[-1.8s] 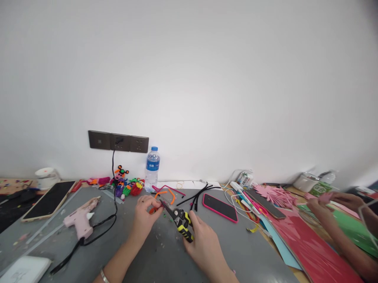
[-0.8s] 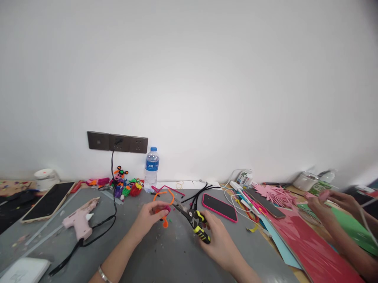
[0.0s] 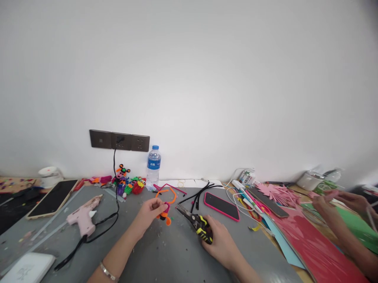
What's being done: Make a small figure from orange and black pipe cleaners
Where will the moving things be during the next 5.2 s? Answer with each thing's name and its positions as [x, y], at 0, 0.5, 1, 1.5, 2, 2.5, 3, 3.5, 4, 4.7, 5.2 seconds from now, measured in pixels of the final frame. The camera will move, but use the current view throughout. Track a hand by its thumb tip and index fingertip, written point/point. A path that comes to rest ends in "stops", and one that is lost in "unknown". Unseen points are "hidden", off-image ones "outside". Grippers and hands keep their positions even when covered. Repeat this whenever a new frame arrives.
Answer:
black and yellow snips: [197, 222] [198, 224] [198, 223] [197, 224] [197, 223] [197, 224] [190, 216] [180, 215] [179, 214] [183, 215] [188, 211]
orange, black and magenta pipe cleaner figure: [165, 215] [169, 209] [167, 199] [157, 197] [159, 207] [164, 213] [162, 206] [159, 204] [155, 202] [157, 206] [162, 201]
left hand: [169, 204]/[163, 211] [168, 209]/[168, 200] [167, 204]/[162, 204] [163, 200]/[161, 194] [167, 204]/[164, 204] [168, 204]/[169, 208] [169, 209]/[166, 206] [165, 208]/[163, 206] [162, 204]/[159, 207] [164, 206]/[161, 208] [162, 198]/[162, 194]
right hand: [208, 241]/[200, 223] [208, 243]/[200, 222] [208, 242]/[200, 221] [208, 243]/[200, 222] [208, 242]/[200, 221] [207, 242]/[200, 222] [197, 233]/[194, 216] [188, 230]/[187, 212] [187, 233]/[184, 213] [194, 232]/[188, 216] [196, 228]/[189, 210]

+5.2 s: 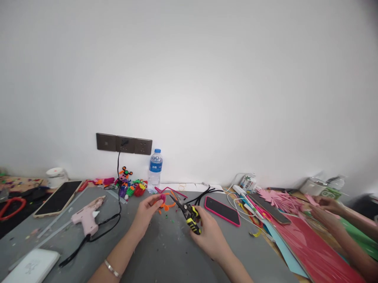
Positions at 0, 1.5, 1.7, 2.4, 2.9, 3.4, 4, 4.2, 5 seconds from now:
black and yellow snips: [188, 214] [186, 221] [188, 223] [186, 225] [186, 224] [187, 224] [195, 215] [190, 218] [194, 217]
orange, black and magenta pipe cleaner figure: [164, 204] [162, 222] [163, 224] [161, 222] [165, 221] [165, 222] [166, 210] [165, 208] [163, 208]
left hand: [163, 200]/[163, 196] [164, 215]/[165, 215] [166, 216]/[163, 218] [167, 212]/[161, 216] [171, 211]/[164, 217] [171, 213]/[165, 218] [169, 207]/[168, 204] [168, 207]/[165, 205] [168, 207]/[164, 206]
right hand: [196, 231]/[190, 213] [199, 239]/[186, 219] [200, 237]/[193, 224] [196, 241]/[192, 230] [195, 238]/[189, 227] [192, 237]/[188, 228] [202, 229]/[196, 214] [198, 232]/[191, 214] [198, 230]/[195, 218]

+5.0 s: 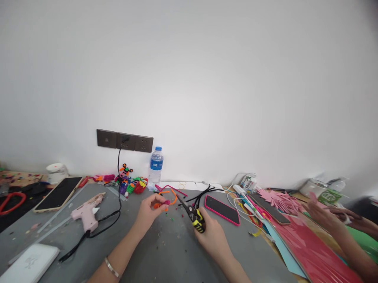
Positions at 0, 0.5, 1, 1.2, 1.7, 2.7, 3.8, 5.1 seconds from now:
orange, black and magenta pipe cleaner figure: [164, 205] [165, 205] [170, 205] [170, 205] [173, 203] [160, 199] [168, 212] [165, 208]
left hand: [168, 205]/[165, 204] [165, 198]/[164, 195] [168, 205]/[167, 200] [168, 207]/[166, 201] [169, 205]/[168, 199] [168, 203]/[162, 190] [171, 207]/[167, 207] [168, 208]/[163, 200]
right hand: [198, 228]/[195, 216] [203, 234]/[201, 222] [202, 233]/[201, 221] [202, 233]/[202, 219] [202, 233]/[202, 220] [202, 234]/[202, 219] [202, 233]/[202, 219] [198, 235]/[195, 216]

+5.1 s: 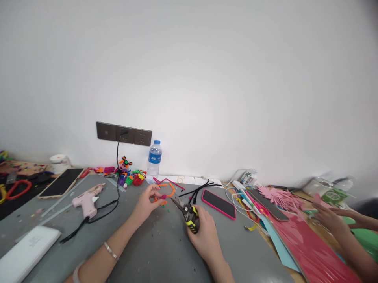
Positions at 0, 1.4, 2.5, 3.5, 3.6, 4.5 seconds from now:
black and yellow snips: [188, 214] [177, 210] stops
right hand: [192, 226]/[190, 209] [183, 220]/[181, 210] [186, 216]/[184, 201] [182, 218]/[179, 202] [182, 219]/[179, 202] [184, 218]/[181, 209]

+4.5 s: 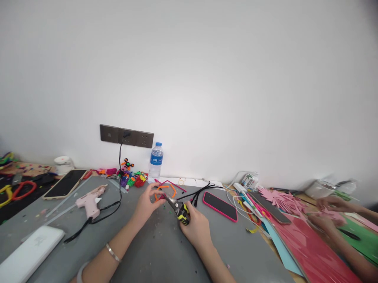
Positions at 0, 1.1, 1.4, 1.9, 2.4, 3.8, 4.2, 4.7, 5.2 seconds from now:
left hand: [163, 199]/[161, 186] [163, 207]/[162, 205] [162, 205]/[162, 204] [162, 203]/[163, 201] [163, 201]/[167, 202] [164, 201]/[163, 209] [163, 201]/[166, 200] [162, 200]/[167, 195] [160, 204]/[165, 206]

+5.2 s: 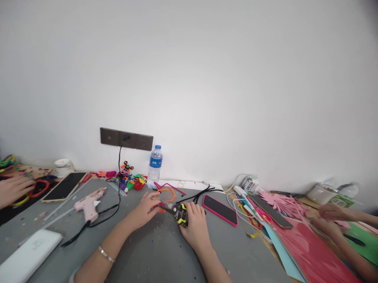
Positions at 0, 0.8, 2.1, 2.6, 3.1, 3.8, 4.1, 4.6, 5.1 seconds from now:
black and yellow snips: [179, 212] [179, 215] [181, 213] [177, 212] [176, 212] [182, 205] stops
left hand: [159, 207]/[165, 209] [163, 210]/[164, 217] [161, 202]/[166, 198] [158, 202]/[164, 206] [161, 201]/[162, 206] [163, 200]/[165, 198] stops
right hand: [185, 221]/[182, 206] [186, 224]/[183, 216] [186, 223]/[184, 212] [180, 221]/[180, 212] [181, 220]/[180, 213] [184, 215]/[183, 206] stops

